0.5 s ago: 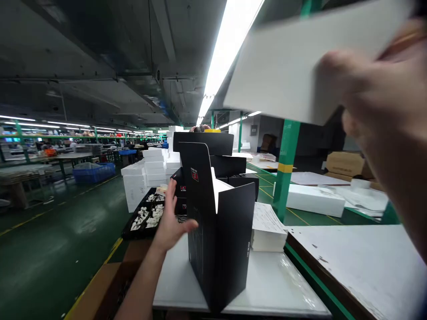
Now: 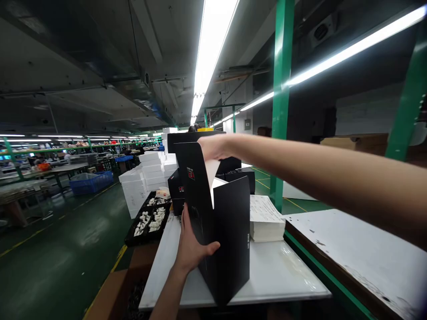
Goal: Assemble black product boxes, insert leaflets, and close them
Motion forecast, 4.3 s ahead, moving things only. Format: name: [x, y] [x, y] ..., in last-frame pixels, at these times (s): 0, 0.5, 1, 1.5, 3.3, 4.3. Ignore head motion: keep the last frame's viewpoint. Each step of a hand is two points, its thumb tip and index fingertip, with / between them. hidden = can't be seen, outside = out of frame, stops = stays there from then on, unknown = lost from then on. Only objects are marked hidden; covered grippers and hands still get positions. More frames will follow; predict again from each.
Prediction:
black product box: [220, 233] [217, 231] [213, 228] [216, 229] [217, 235] [225, 206]
left hand: [218, 240]/[183, 203] [201, 223]/[178, 194] [181, 190]/[195, 185] unknown

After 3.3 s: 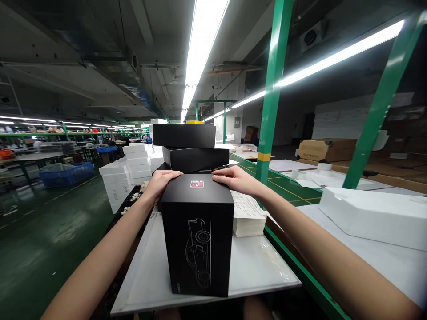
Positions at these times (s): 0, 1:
black product box: [199, 236] [212, 203]
left hand: [184, 172]/[185, 175] [213, 172]/[208, 183]
right hand: [210, 177]/[208, 180] [220, 170]/[209, 178]

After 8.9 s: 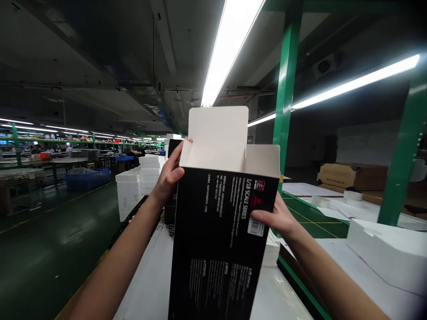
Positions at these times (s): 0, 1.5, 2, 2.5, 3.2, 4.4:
black product box: [220, 236] [221, 253] [217, 254] [217, 251] [222, 251] [217, 245]
left hand: [183, 167]/[190, 142] [202, 206]/[203, 192] [200, 187]/[197, 181] [195, 181]/[196, 174] [194, 179]/[198, 171] [212, 179]/[197, 158]
right hand: [250, 210]/[244, 168] [254, 213]/[246, 194] [253, 196]/[246, 186] [252, 195]/[246, 186] [260, 197]/[251, 188] [250, 198]/[246, 185]

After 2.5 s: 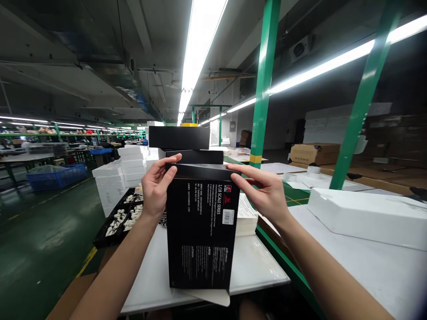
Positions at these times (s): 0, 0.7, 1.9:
left hand: [176, 167]/[177, 159] [175, 165]/[179, 157] [195, 163]/[178, 143]

